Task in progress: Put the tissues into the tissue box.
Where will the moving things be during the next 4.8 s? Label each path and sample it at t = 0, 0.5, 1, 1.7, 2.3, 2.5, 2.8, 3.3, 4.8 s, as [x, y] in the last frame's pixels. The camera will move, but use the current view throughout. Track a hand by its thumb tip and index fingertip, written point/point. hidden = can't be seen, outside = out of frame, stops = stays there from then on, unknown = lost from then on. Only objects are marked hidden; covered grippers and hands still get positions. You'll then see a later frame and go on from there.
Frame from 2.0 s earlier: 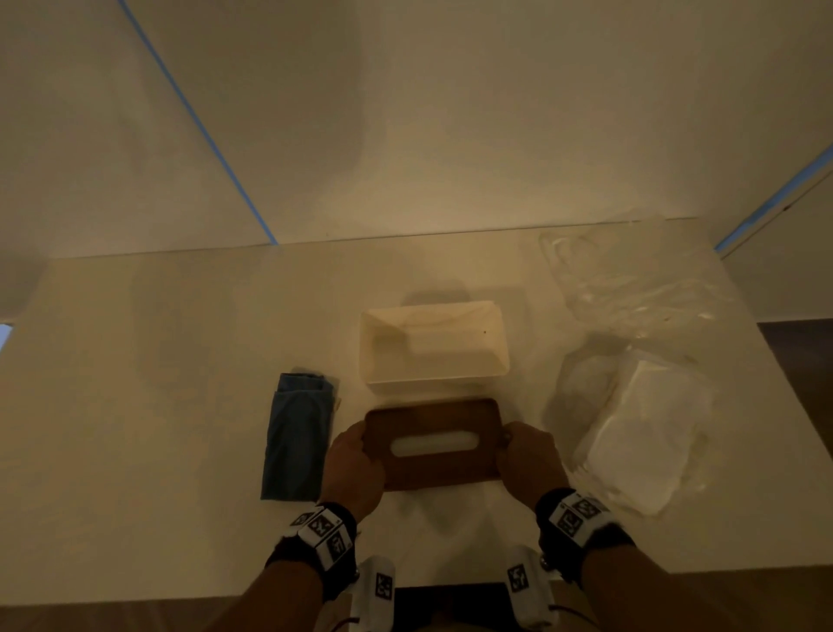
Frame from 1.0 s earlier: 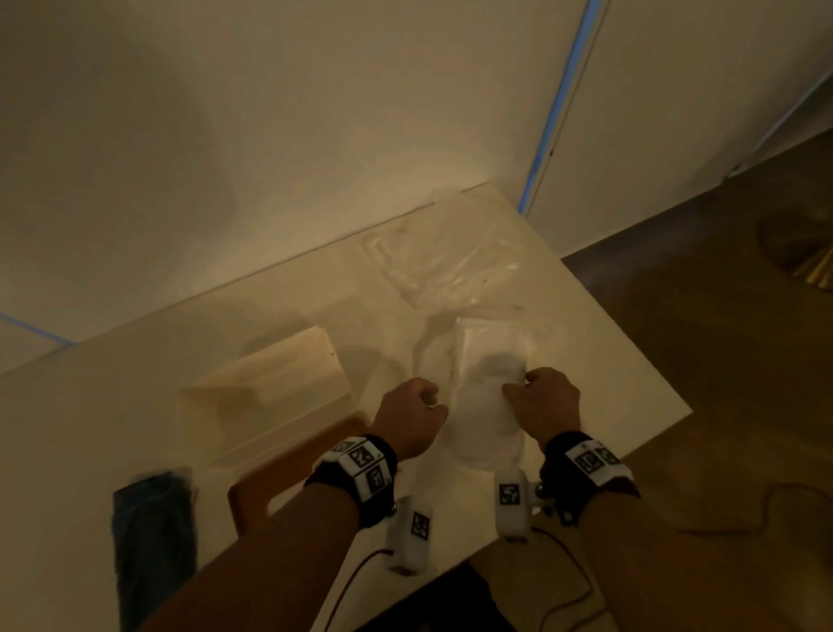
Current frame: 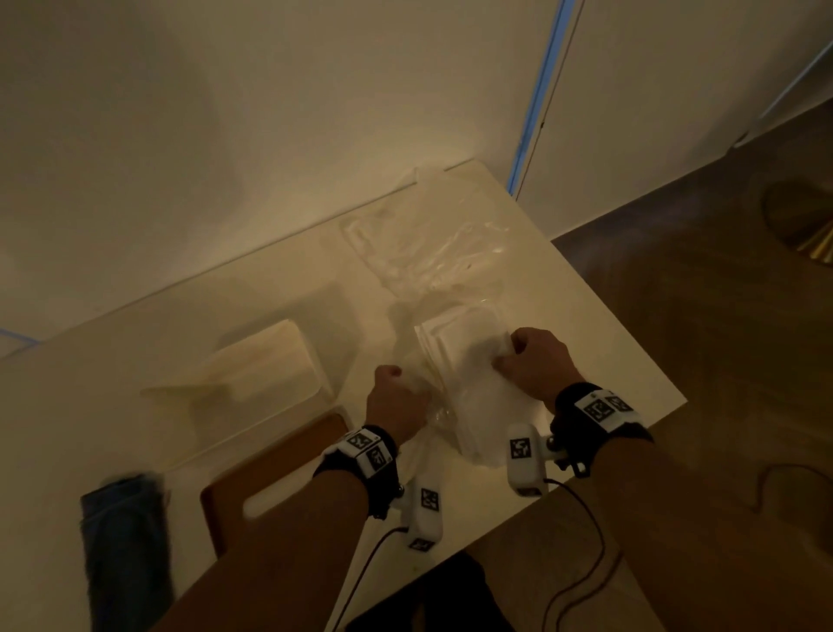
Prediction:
stack of white tissues: [475, 381] [476, 378] [471, 381] [443, 363] [165, 443] [156, 455] [138, 471] [23, 405] [50, 442]
left hand: [431, 390]/[409, 375] [414, 382]/[415, 389] [404, 369]/[405, 371] [377, 336]/[405, 334] outside/[131, 384] [120, 451]/[111, 400] [43, 478]/[72, 408] outside outside
right hand: [494, 359]/[509, 364] [493, 355]/[500, 351] [495, 355]/[503, 363] [463, 334]/[454, 301] [183, 374]/[160, 337] [157, 405]/[126, 370] [80, 431]/[112, 371] [52, 452]/[105, 379] [70, 414]/[67, 351]

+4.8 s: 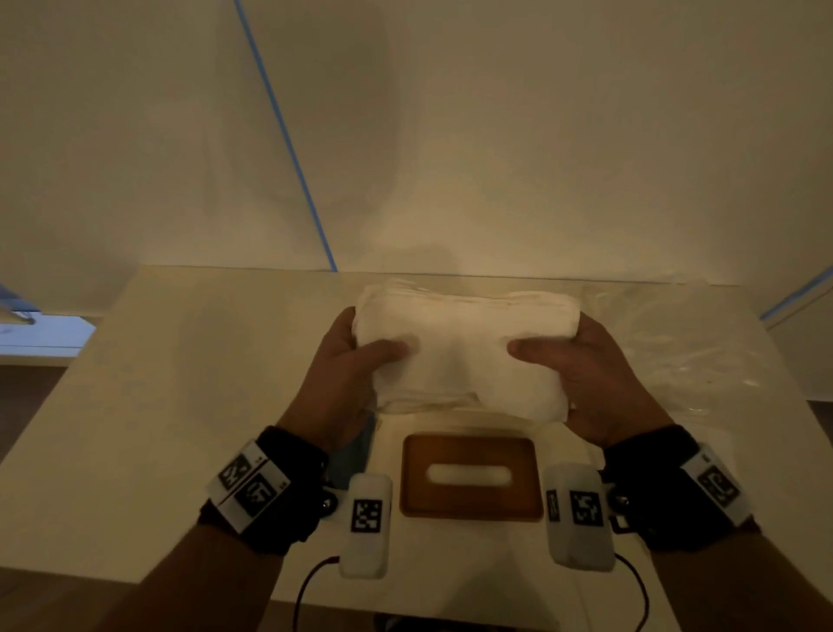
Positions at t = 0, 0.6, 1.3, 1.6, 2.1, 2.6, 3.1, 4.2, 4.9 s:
stack of white tissues: [466, 352] [484, 340] [451, 296] [458, 317] [481, 354] [479, 387] stops
left hand: [407, 348]/[398, 312] [421, 324]/[427, 297] [441, 286]/[430, 255] [362, 277]/[360, 258] [429, 348]/[410, 340] [444, 385]/[446, 367] [460, 390]/[454, 390] [318, 567]/[326, 552] unknown
right hand: [512, 343]/[512, 303] [506, 322]/[500, 295] [465, 383]/[466, 332] [531, 335]/[521, 297] [536, 345]/[557, 326] [511, 378]/[510, 376] [492, 391]/[496, 394] [718, 489]/[740, 489] unknown

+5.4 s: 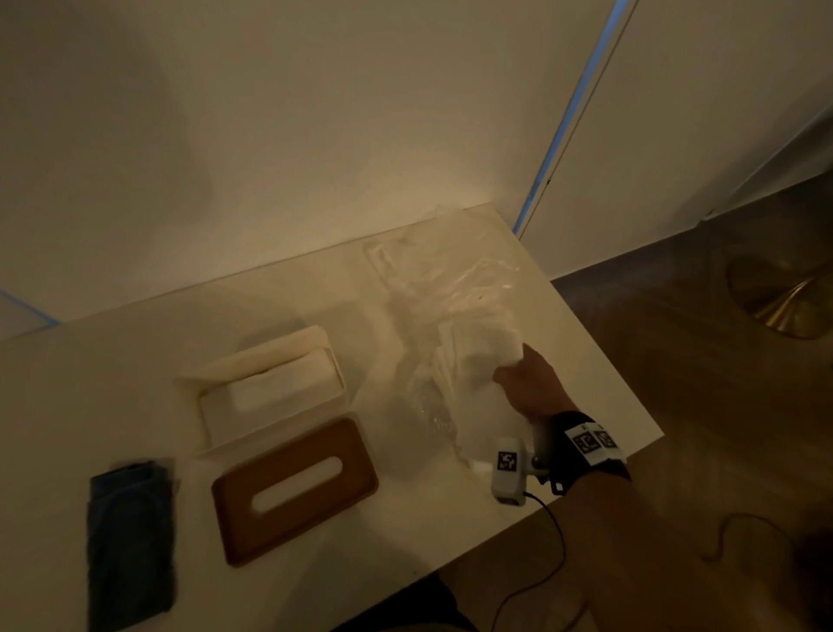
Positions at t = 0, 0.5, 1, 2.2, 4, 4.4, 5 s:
stack of white tissues: hidden hidden [185, 365] [86, 307] [264, 397] stops

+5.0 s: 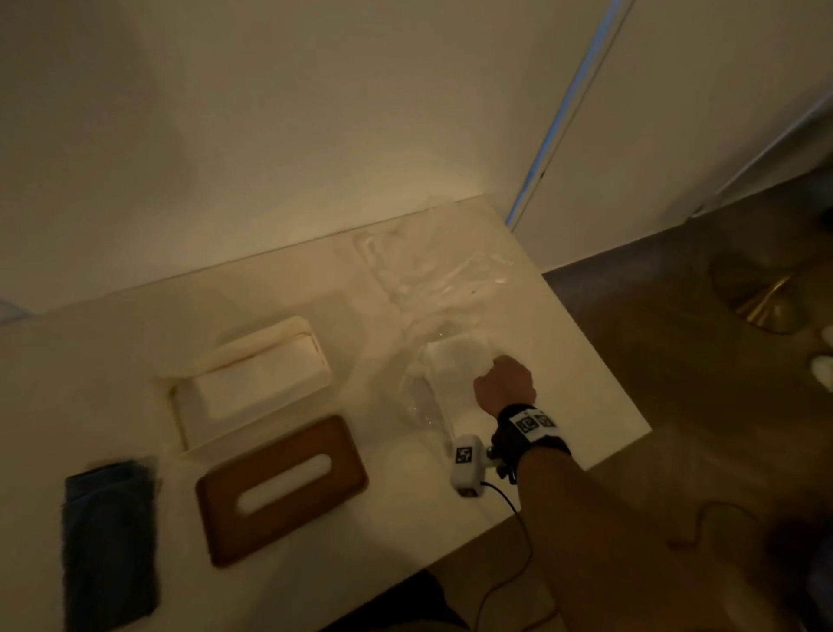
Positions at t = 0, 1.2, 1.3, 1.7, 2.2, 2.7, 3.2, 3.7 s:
stack of white tissues: hidden hidden hidden [193, 328] [145, 254] [148, 289] [252, 360] [266, 389]

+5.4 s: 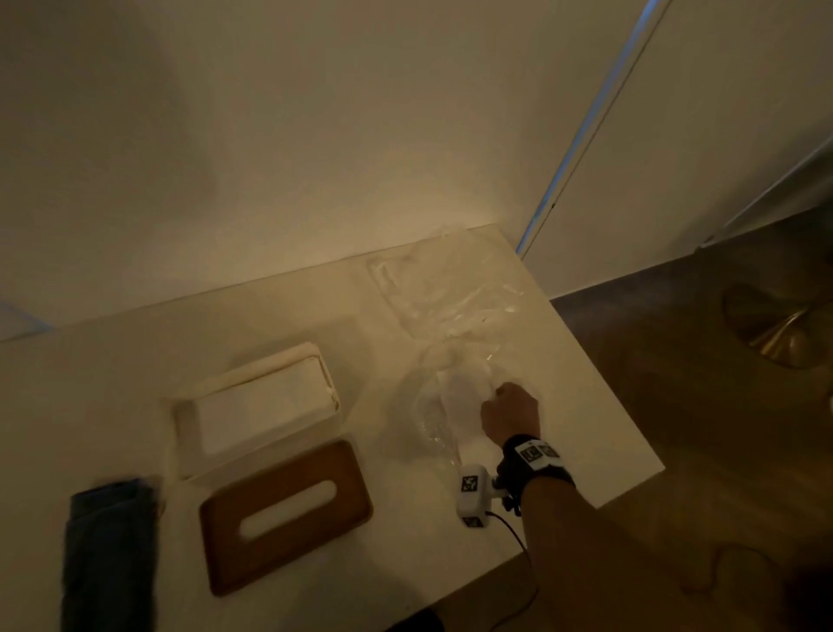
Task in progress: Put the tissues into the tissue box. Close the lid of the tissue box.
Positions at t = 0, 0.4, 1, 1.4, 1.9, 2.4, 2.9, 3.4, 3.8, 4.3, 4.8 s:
stack of white tissues: hidden hidden hidden outside outside [27, 426] [181, 414] [184, 423] [199, 422] [169, 433] [169, 433]

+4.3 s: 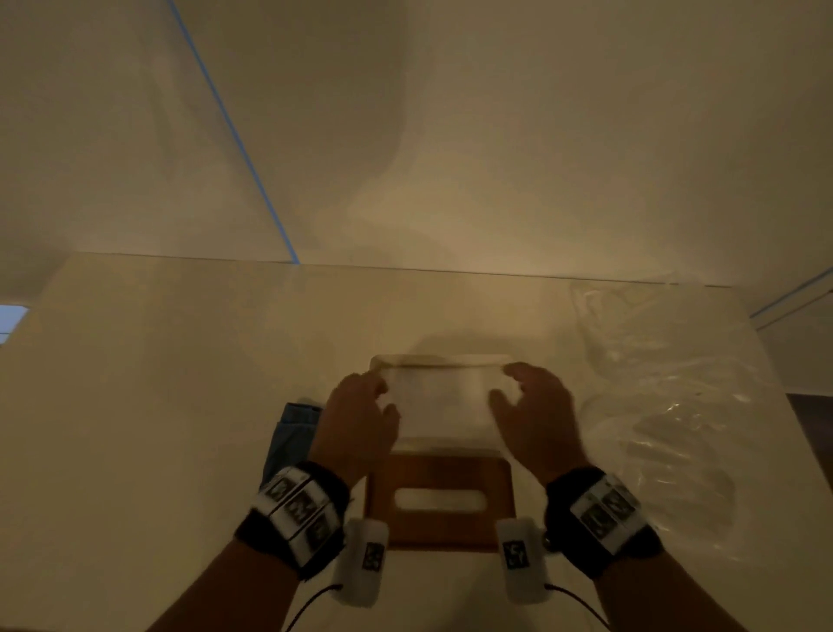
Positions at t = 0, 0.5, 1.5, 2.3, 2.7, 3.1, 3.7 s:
brown wooden slotted lid: [440, 502] [440, 502] [452, 372] [445, 395] stops
left hand: [394, 401]/[387, 386] [365, 497]/[367, 496] [364, 414]/[366, 364] [383, 417]/[379, 392] [381, 417]/[380, 390] [405, 421]/[391, 369] [419, 434]/[406, 368]
right hand: [488, 394]/[500, 371] [513, 502]/[515, 505] [540, 380]/[537, 363] [522, 398]/[518, 392] [521, 405]/[512, 398] [494, 408]/[510, 359] [474, 433]/[491, 352]

